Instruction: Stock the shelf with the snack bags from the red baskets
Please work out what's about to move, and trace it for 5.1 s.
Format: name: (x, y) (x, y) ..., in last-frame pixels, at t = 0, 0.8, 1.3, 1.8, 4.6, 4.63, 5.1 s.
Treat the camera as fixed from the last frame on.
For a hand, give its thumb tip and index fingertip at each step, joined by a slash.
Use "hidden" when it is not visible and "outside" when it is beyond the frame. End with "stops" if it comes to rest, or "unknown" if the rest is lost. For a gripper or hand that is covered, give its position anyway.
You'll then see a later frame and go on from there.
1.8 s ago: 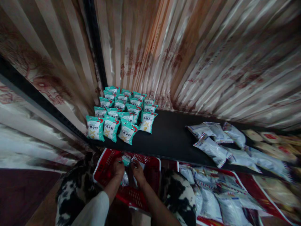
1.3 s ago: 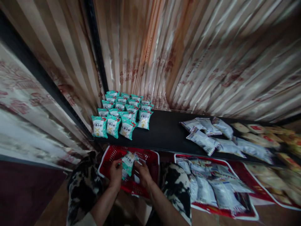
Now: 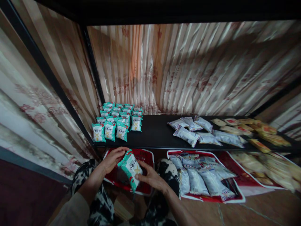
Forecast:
teal snack bag: (131, 169) (143, 137) (136, 127) stops
teal snack bag: hidden (127, 170) hidden hidden hidden hidden (121, 160)
left hand: (127, 152)/(129, 150) (138, 145)/(137, 138) (136, 144)/(135, 134) (135, 143)/(134, 133) unknown
right hand: (137, 176)/(134, 161) (145, 142)/(146, 138) (137, 132)/(140, 128) (136, 131)/(139, 127) (131, 172)/(128, 165) (131, 172)/(128, 165) (130, 164)/(128, 162)

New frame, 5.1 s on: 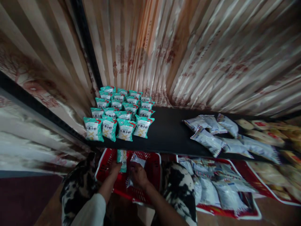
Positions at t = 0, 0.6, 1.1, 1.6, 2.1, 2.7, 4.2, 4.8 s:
teal snack bag: (122, 160) (127, 178) (129, 191) (149, 157) (147, 138) (146, 136) stops
left hand: (122, 161)/(120, 160) (124, 178)/(124, 174) (132, 191)/(135, 175) (135, 154)/(137, 145) (131, 151)/(134, 144) (127, 149)/(131, 140) (136, 155)/(146, 145) (137, 154)/(147, 144)
right hand: (132, 169)/(130, 164) (137, 178)/(136, 162) (139, 202)/(134, 177) (151, 166)/(153, 153) (147, 144)/(153, 136) (144, 142)/(151, 135) (152, 126)/(152, 122) (150, 122)/(150, 118)

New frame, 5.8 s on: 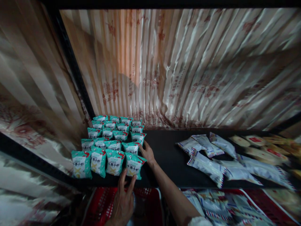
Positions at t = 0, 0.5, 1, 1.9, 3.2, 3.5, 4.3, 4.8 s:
left hand: (127, 192)/(135, 176) (128, 192)/(135, 176) (127, 192)/(135, 177) (129, 190)/(134, 174) (110, 189)/(116, 174) (110, 186)/(116, 173) (115, 201)/(121, 193) outside
right hand: (139, 144)/(140, 140) (141, 145)/(144, 140) (136, 156)/(135, 153) (146, 160)/(144, 157) (112, 145)/(110, 141) (110, 144)/(111, 140) (134, 177)/(132, 172) unknown

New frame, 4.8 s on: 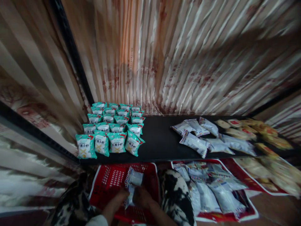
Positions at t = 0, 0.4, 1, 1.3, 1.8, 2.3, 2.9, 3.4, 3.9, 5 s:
white snack bag with striped edges: (130, 195) (129, 190) (147, 181) (159, 171) (165, 156) (160, 127) (148, 116) stops

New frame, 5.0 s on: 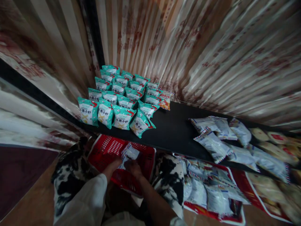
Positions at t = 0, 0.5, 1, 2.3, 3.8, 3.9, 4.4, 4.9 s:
white snack bag with striped edges: hidden (126, 159) (124, 162) (147, 168) (172, 128) (172, 123) (168, 106) (165, 103)

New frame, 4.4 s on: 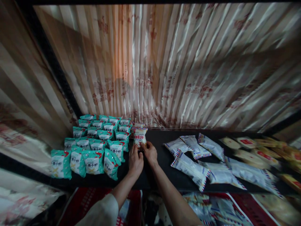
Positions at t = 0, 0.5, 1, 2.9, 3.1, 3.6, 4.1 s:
white snack bag with striped edges: (124, 210) (124, 210) hidden (108, 214) (107, 213) (116, 221) (135, 196)
left hand: (140, 153)/(137, 144) (137, 151)/(136, 143) (136, 159)/(138, 152) (105, 204)/(107, 208) (102, 206)/(105, 209) (105, 220)/(110, 213) (125, 215)/(125, 192)
right hand: (142, 143)/(143, 143) (138, 141)/(140, 138) (140, 144)/(144, 140) outside/(108, 209) outside/(108, 210) outside/(120, 219) (138, 217)/(138, 197)

